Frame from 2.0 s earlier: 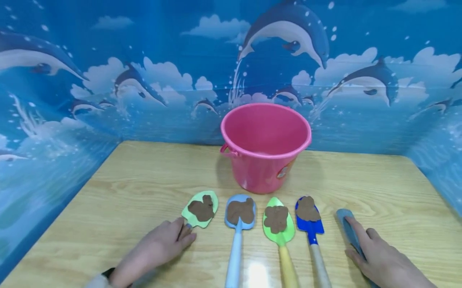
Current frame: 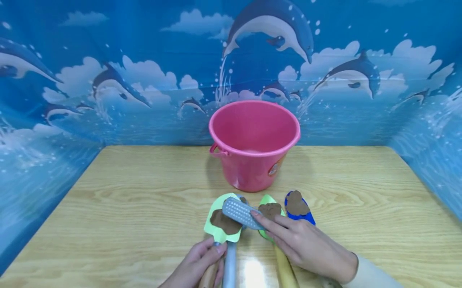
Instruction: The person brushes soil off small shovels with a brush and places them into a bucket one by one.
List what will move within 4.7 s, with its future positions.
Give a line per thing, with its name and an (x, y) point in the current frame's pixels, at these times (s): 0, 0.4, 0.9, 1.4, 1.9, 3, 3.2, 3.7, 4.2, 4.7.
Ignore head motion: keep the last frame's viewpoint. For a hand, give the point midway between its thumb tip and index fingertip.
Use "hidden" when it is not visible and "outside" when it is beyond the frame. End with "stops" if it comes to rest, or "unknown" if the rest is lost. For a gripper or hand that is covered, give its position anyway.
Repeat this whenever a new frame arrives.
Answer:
light green shovel with wooden handle: (219, 241) (229, 238) stops
gray-blue brush: (254, 219) (260, 214) (259, 212) (255, 219) (260, 210) (259, 209) (261, 208) (258, 215) (261, 210) (259, 215)
brown soil patch: (224, 222) (235, 219) (236, 219) (240, 213) (235, 218) stops
left hand: (225, 255) (234, 251) stops
right hand: (260, 226) (263, 219) (264, 221) (263, 226) (266, 221) (265, 219) (267, 217) (263, 228) (270, 219) (269, 223)

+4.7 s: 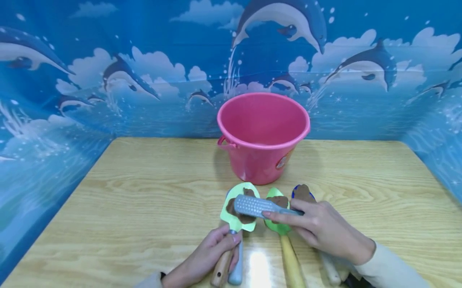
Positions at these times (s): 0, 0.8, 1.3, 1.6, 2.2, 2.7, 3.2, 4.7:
gray-blue brush: (267, 209) (273, 199) (270, 205) (276, 198) (269, 209) (276, 196) (266, 212) (260, 215)
brown soil patch: (242, 210) (243, 208) (240, 208) (242, 206) (236, 201) (238, 204) (237, 198) (247, 197)
left hand: (239, 242) (238, 240) (238, 238) (238, 237) (237, 233) (237, 233) (238, 232) (240, 240)
right hand: (277, 217) (281, 208) (277, 217) (282, 208) (278, 217) (282, 210) (274, 223) (269, 227)

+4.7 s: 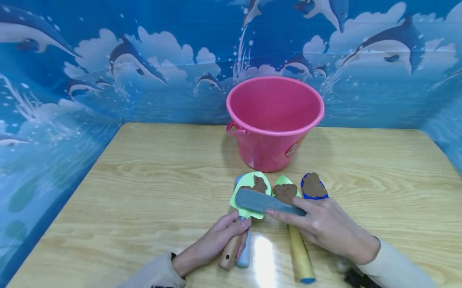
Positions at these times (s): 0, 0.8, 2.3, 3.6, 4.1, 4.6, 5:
light green shovel with wooden handle: (243, 217) (242, 216) (237, 211) (236, 213) (230, 218) (216, 213) (215, 216)
gray-blue brush: (269, 205) (270, 206) (278, 188) (278, 194) (267, 197) (253, 202) (243, 185)
brown soil patch: (256, 186) (252, 186) (239, 185) (244, 188) (242, 183) (224, 185) (221, 176)
left hand: (248, 228) (247, 229) (244, 221) (242, 221) (236, 226) (224, 222) (223, 223)
right hand: (278, 217) (282, 215) (285, 206) (287, 206) (274, 206) (257, 207) (248, 197)

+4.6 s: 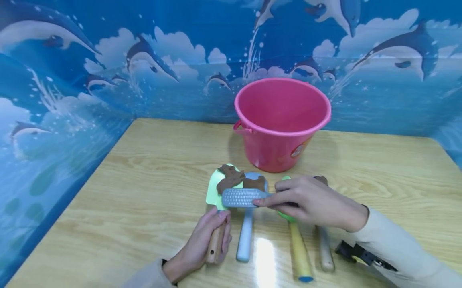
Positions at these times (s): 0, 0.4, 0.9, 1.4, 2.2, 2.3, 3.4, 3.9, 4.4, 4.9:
light green shovel with wooden handle: (221, 208) (220, 210) (218, 209) (217, 209) (217, 209) (217, 209) (221, 213) (225, 217) stops
gray-blue brush: (257, 198) (247, 182) (251, 170) (247, 173) (249, 175) (246, 174) (243, 201) (254, 184) (249, 199) (250, 202)
brown soil patch: (230, 178) (226, 168) (221, 173) (212, 161) (227, 159) stops
left hand: (228, 217) (227, 217) (224, 217) (224, 216) (224, 217) (223, 216) (227, 222) (231, 226) stops
right hand: (260, 203) (252, 194) (254, 184) (251, 187) (249, 186) (248, 187) (246, 206) (255, 194) (252, 206) (253, 208)

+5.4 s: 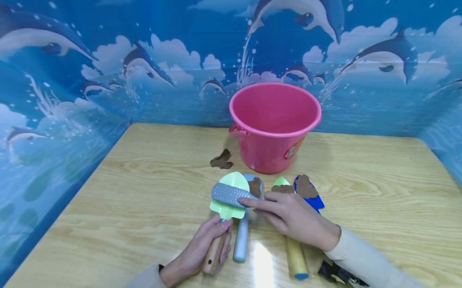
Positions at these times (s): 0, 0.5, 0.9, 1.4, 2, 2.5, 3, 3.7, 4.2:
gray-blue brush: (246, 199) (241, 209) (243, 207) (252, 192) (245, 208) (248, 203) (251, 197) (252, 192) (254, 192)
right hand: (249, 207) (245, 211) (246, 213) (255, 196) (248, 216) (251, 207) (254, 200) stops

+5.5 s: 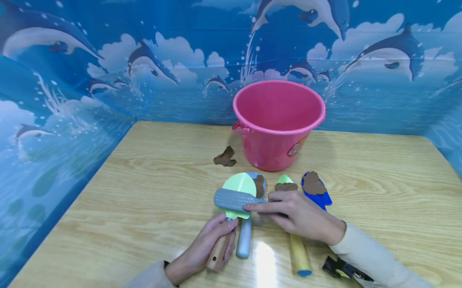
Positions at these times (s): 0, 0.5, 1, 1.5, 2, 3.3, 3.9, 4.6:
light green shovel with wooden handle: (230, 218) (230, 218) (228, 214) (213, 207) (222, 210) (228, 217) stops
gray-blue brush: (250, 203) (252, 198) (266, 174) (265, 174) (267, 170) (250, 199) (261, 178) (249, 201)
left hand: (238, 226) (239, 223) (237, 224) (225, 216) (230, 219) (235, 226) stops
right hand: (255, 211) (256, 202) (270, 180) (269, 184) (270, 182) (255, 202) (265, 181) (255, 211)

